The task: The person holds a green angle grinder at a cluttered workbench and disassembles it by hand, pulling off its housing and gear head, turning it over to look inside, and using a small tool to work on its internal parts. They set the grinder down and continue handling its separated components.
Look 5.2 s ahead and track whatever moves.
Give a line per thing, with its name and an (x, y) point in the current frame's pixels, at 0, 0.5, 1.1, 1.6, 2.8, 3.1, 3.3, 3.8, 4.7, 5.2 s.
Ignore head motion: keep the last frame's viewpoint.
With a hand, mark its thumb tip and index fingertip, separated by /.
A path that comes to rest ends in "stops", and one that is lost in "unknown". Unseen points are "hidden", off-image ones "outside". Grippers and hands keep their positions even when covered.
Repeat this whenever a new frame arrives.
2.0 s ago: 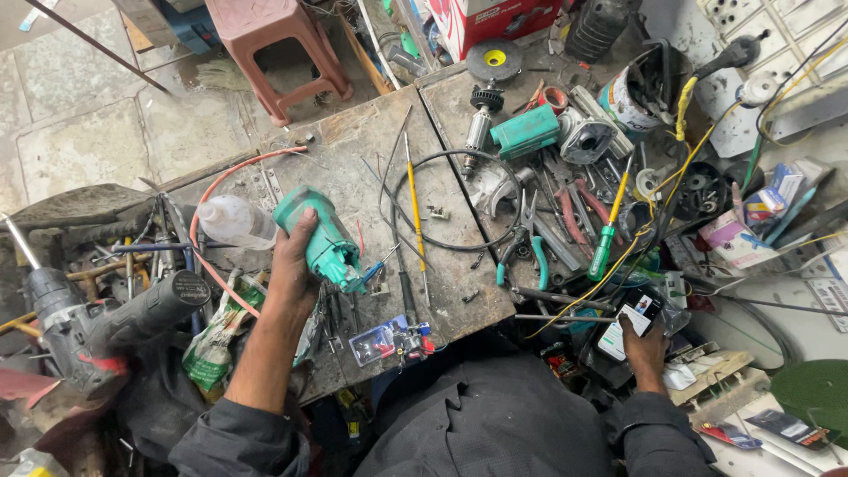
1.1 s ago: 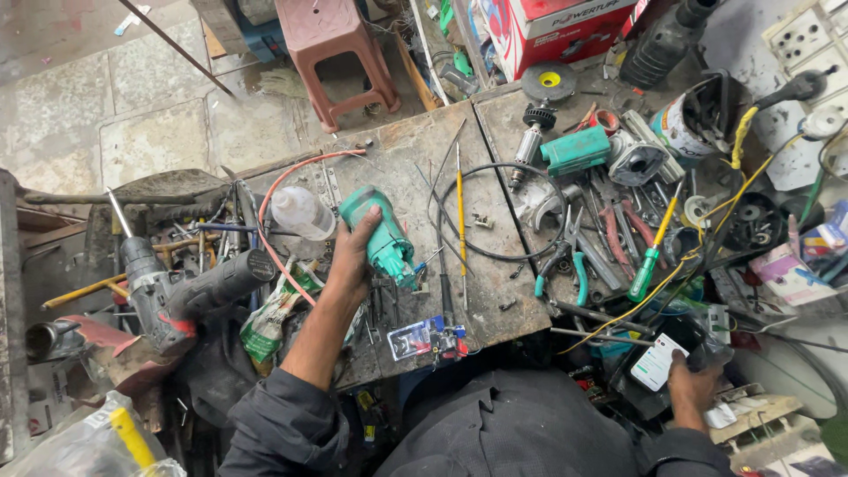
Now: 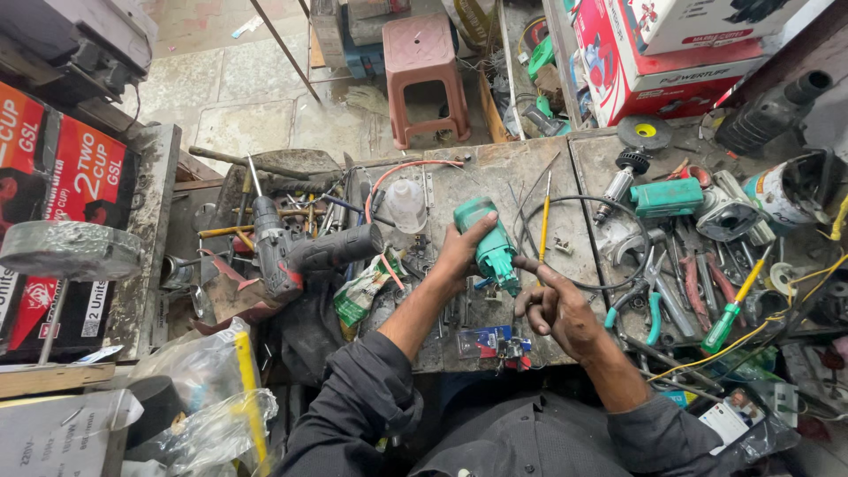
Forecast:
left hand: (492, 218)/(491, 223) (508, 225)/(492, 220) (506, 229)/(492, 228) (511, 227)/(507, 229) (508, 224)/(503, 221) (504, 225)/(488, 224) (510, 224)/(491, 219) (507, 224)/(497, 223) (472, 208)/(488, 224) (472, 206)/(483, 219)
right hand: (546, 270)/(517, 266) (533, 285)/(535, 292) (527, 284)/(526, 289) (539, 282)/(550, 292) (541, 275)/(558, 292) (528, 275)/(539, 286) (519, 290)/(519, 290) (541, 270)/(549, 288) (594, 261)/(588, 251) (515, 286)/(496, 264)

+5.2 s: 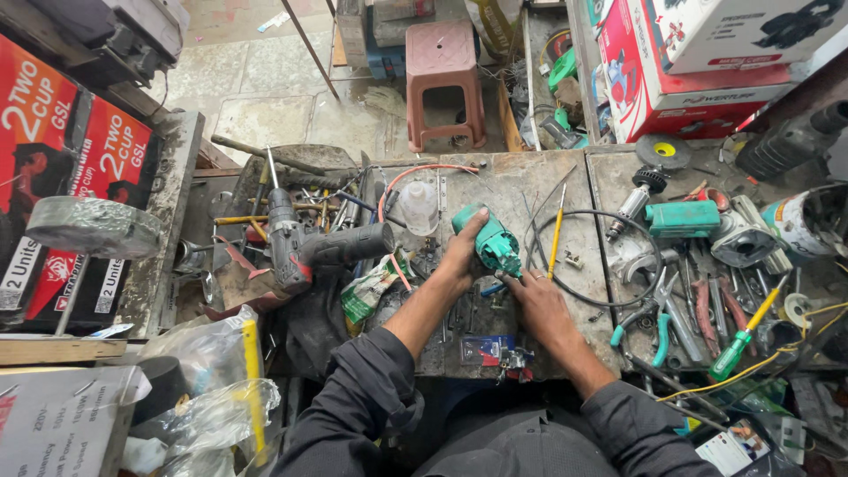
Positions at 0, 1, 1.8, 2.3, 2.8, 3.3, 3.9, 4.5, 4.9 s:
small blue-handled screwdriver: (493, 288) (515, 288) stops
left hand: (483, 213)/(494, 227) (485, 211)/(490, 224) (486, 210)/(492, 223) (486, 211)/(490, 222) (486, 211)/(490, 222) (487, 212)/(491, 222) (484, 211)/(462, 217) (485, 210)/(471, 216) (487, 212)/(464, 219)
right hand: (521, 297)/(504, 273) (498, 275)/(502, 271) stops

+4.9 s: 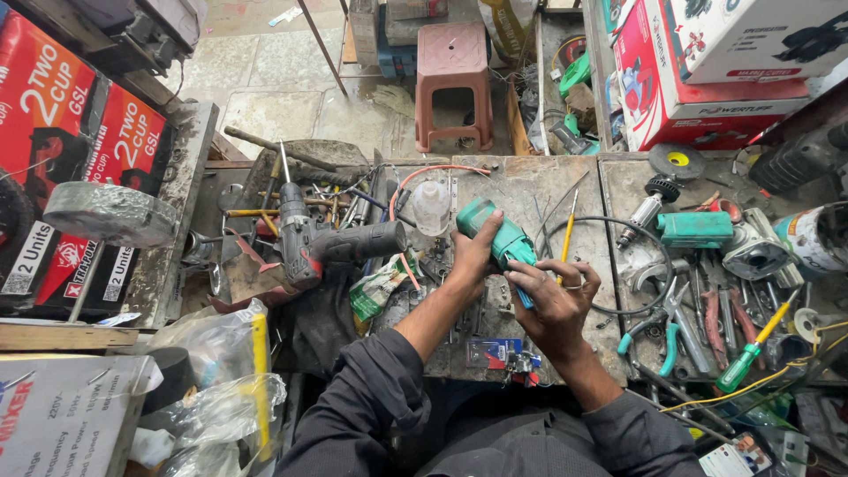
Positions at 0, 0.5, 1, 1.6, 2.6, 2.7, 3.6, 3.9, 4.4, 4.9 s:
green angle grinder motor housing: (498, 236) (499, 232) (494, 230) (502, 228) (551, 269) (555, 272) (543, 257) (542, 262) (535, 251) (509, 238)
small blue-handled screwdriver: (523, 295) (523, 293) (536, 297) (533, 281) (588, 263) (593, 261) (584, 265) (599, 261) (589, 266) (556, 297)
left hand: (498, 214)/(472, 221) (496, 217)/(462, 220) (491, 212)/(464, 215) (508, 218)/(470, 213) (556, 276)/(535, 238) (558, 286)/(539, 245) (552, 270)/(530, 224) (552, 281)/(535, 230) (538, 286)/(527, 214) (488, 220)/(495, 203)
right hand: (511, 284)/(511, 275) (515, 278)/(517, 276) (525, 280)/(530, 280) (535, 278)/(531, 255) (559, 270)/(552, 263) (577, 266)/(562, 259) (559, 271)/(557, 267) (584, 253)/(572, 260) (588, 259)/(567, 276) (519, 285)/(544, 252)

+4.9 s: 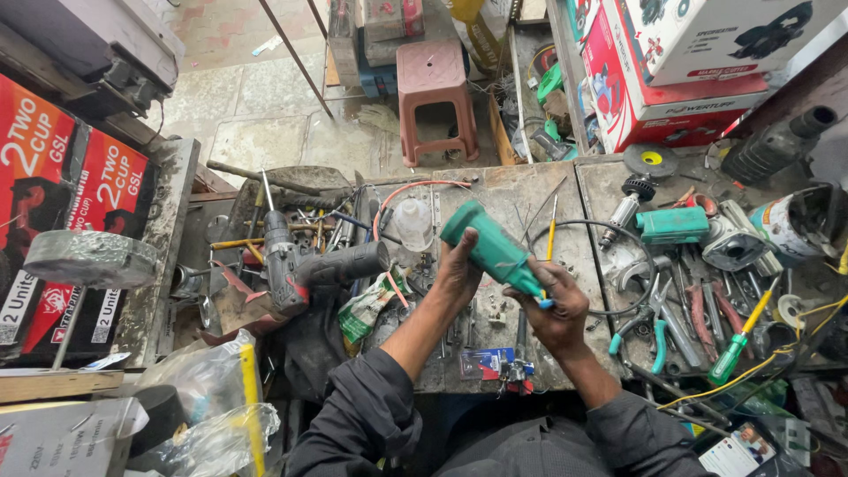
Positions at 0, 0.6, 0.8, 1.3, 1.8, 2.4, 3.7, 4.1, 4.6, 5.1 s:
green angle grinder motor housing: (493, 248) (476, 253) (484, 250) (485, 248) (489, 244) (522, 264) (525, 263) (523, 258) (528, 263) (546, 275)
small blue-handled screwdriver: (543, 302) (543, 286) (562, 267) (546, 287) (565, 282) (588, 276) (580, 277) hidden hidden hidden
left hand: (471, 232)/(478, 214) (455, 215)/(482, 223) (463, 217)/(470, 217) (459, 221)/(482, 228) (466, 223)/(459, 225) (531, 276)/(511, 236) (525, 287)/(513, 252) (525, 282)/(510, 247) (531, 284)/(512, 243) (544, 293)/(535, 250)
right hand: (507, 293)/(527, 259) (518, 276)/(523, 264) (534, 257)/(529, 262) (530, 274)/(512, 278) (509, 285)/(507, 279) (565, 268)/(552, 258) (564, 269)/(568, 264) (521, 300)/(523, 288) (554, 269)/(551, 252) (567, 277)/(570, 245)

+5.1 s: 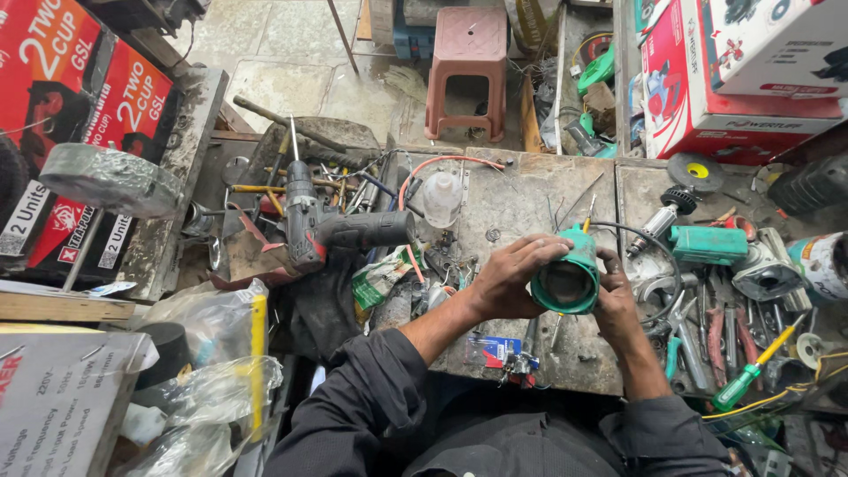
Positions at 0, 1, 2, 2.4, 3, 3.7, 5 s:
green angle grinder motor housing: (566, 274) (590, 305) (591, 311) (592, 310) (593, 309) (589, 311) (551, 268)
left hand: (564, 292)/(566, 248) (572, 322)/(591, 278) (572, 327)/(596, 289) (569, 327)/(597, 289) (568, 328)/(598, 285) (567, 330)/(594, 288) (556, 275)/(546, 223)
right hand: (584, 280)/(591, 247) (607, 318)/(598, 306) (610, 322)/(603, 291) (608, 323)/(600, 293) (605, 321)/(596, 291) (601, 329)/(592, 299) (586, 313)/(565, 321)

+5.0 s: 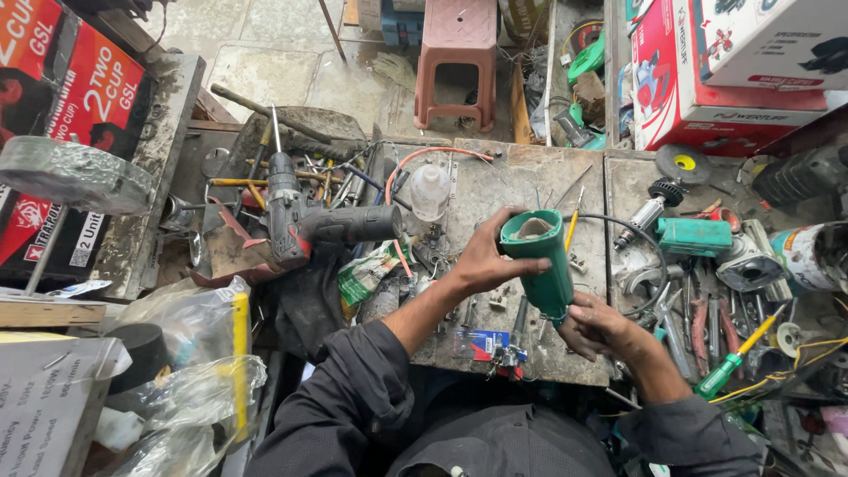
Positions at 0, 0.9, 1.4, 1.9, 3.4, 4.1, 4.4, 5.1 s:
green angle grinder motor housing: (539, 261) (524, 252) (521, 251) (517, 245) (524, 253) (517, 254) (515, 249) (511, 247)
left hand: (544, 269)/(534, 217) (516, 218)/(520, 235) (515, 217)/(523, 233) (510, 214)/(522, 230) (524, 222)/(527, 236) (517, 218)/(526, 235) (512, 217)/(521, 230) (509, 214)/(528, 236)
right hand: (574, 306)/(553, 313) (596, 262)/(556, 299) (603, 254)/(556, 283) (577, 245)/(528, 265) (582, 290)/(534, 288) (575, 277)/(526, 278) (577, 268)/(529, 273) (573, 252)/(522, 266)

